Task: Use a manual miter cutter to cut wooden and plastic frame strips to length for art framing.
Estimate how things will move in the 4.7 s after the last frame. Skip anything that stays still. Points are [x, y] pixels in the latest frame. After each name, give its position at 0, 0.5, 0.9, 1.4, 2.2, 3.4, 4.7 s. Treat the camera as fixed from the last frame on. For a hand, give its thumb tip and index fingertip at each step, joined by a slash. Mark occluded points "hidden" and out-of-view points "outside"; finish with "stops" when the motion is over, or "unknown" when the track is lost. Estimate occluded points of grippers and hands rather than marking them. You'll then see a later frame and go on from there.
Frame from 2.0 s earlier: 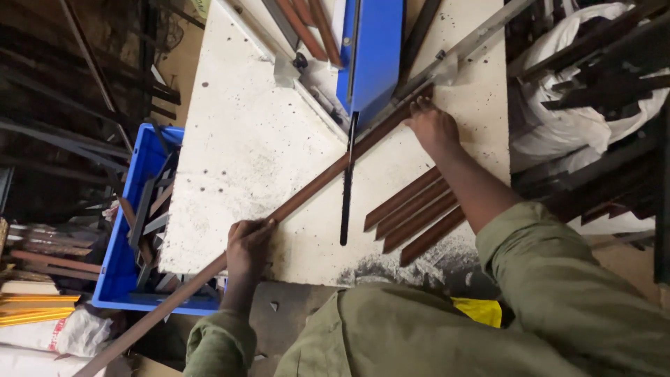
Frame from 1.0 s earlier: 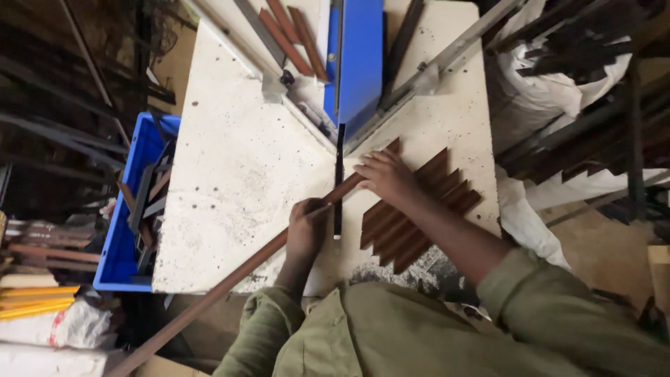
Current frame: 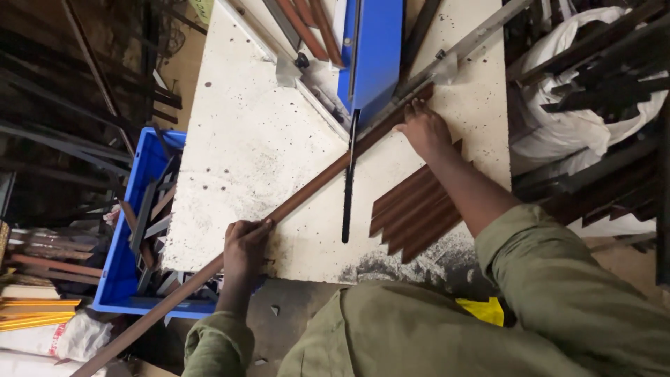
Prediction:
long brown frame moulding: [251, 236] [210, 274] [253, 257] [270, 230] [181, 300] outside outside
short brown mitered strip: hidden [397, 146] [402, 186] stops
short brown mitered strip: hidden hidden hidden hidden [377, 144] [372, 175] [282, 120]
left hand: [269, 231]/[271, 220] [268, 236]/[271, 225] [324, 213]/[329, 203] [264, 245]/[267, 230] [268, 237]/[269, 227] [158, 301]/[152, 283] [327, 140]/[311, 108]
right hand: [396, 128]/[411, 106] [392, 152]/[390, 143] [373, 182]/[369, 165] [398, 134]/[407, 114] [405, 134]/[403, 120] [429, 143]/[408, 129] [463, 198]/[460, 184]

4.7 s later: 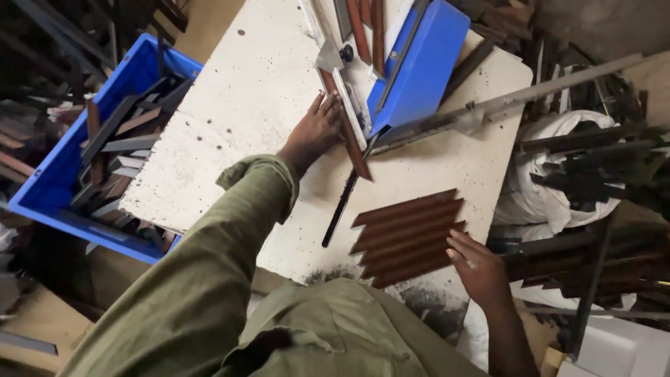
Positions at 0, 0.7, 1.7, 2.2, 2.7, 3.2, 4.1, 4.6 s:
short brown mitered strip: [411, 221] [411, 221] [411, 221] [411, 221] [411, 221] [409, 235] [339, 137] [342, 118]
short brown mitered strip: [404, 208] [405, 222] [358, 141] [343, 137] [344, 114] [301, 179] [179, 200] [179, 200]
short brown mitered strip: [344, 124] [316, 166] [262, 144] stops
left hand: [342, 143]/[340, 106] [318, 164]/[318, 137] [349, 145]/[348, 121] [332, 140]/[336, 110] [345, 129]/[342, 85] [306, 164]/[312, 156] [328, 131]/[337, 109] [336, 126]/[335, 83]
right hand: [449, 252]/[449, 237] [454, 215]/[456, 205] [445, 249]/[446, 243] [434, 263]/[435, 255] [449, 248]/[451, 239] [453, 230]/[453, 220] [439, 250]/[441, 239] [452, 253]/[454, 240]

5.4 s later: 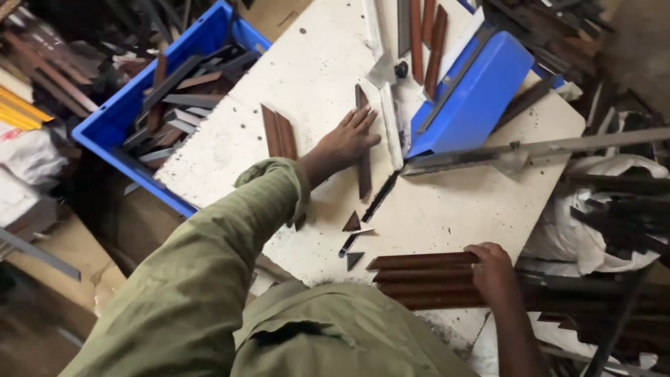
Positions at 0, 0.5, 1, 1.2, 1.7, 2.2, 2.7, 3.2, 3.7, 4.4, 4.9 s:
short brown mitered strip: [424, 261] [387, 172] [383, 134] [387, 136] [397, 110] [384, 134] [325, 122] stops
short brown mitered strip: [427, 275] [427, 275] [427, 275] [427, 275] [427, 275] [436, 259] [379, 159] [394, 124] [401, 112] [333, 159] [322, 123]
short brown mitered strip: [429, 289] [429, 289] [429, 289] [429, 289] [429, 289] [429, 289] [429, 289] [429, 289] [429, 289] [430, 215] [381, 148]
short brown mitered strip: [363, 143] [270, 141] stops
left hand: [359, 150]/[376, 137] [335, 175]/[344, 156] [359, 143]/[376, 122] [368, 145]/[379, 123] [383, 132]/[388, 97] [360, 130]/[369, 135] [359, 174]/[364, 149] [374, 140]/[382, 107] [387, 132]/[392, 92] [304, 170]/[323, 151] [368, 146]/[372, 123]
right hand: [473, 266]/[467, 250] [424, 222]/[426, 208] [464, 267]/[468, 257] [463, 273]/[467, 262] [474, 265]/[480, 253] [475, 266]/[474, 250] [407, 218]/[414, 203] [469, 273]/[474, 263] [473, 276]/[477, 263] [454, 255]/[457, 244] [464, 262]/[471, 247]

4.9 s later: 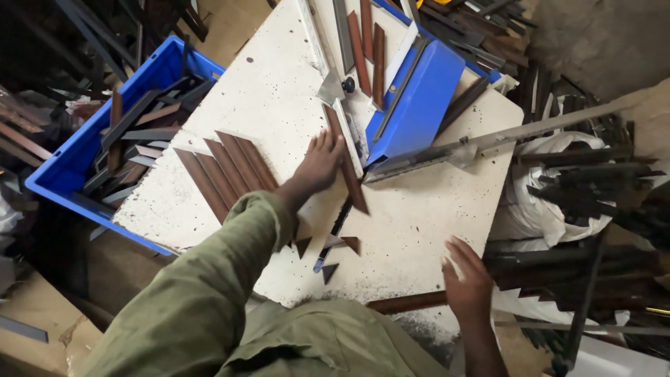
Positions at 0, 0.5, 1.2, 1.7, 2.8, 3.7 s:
short brown mitered strip: [347, 159] [354, 137] [336, 145] [268, 149] stops
short brown mitered strip: [414, 303] [414, 303] [422, 284] [343, 178] [353, 129] [254, 162]
short brown mitered strip: [202, 184] [202, 184] [202, 184] [202, 184] [202, 184] [165, 201]
left hand: [338, 158]/[339, 135] [349, 158]/[346, 108] [328, 141]/[339, 140] [325, 188]/[331, 164] [346, 145]/[352, 112] [233, 192]/[213, 178]
right hand: [442, 260]/[447, 243] [459, 272]/[463, 257] [460, 286]/[457, 269] [380, 229]/[383, 213] [466, 285]/[468, 275] [296, 174]/[301, 154]

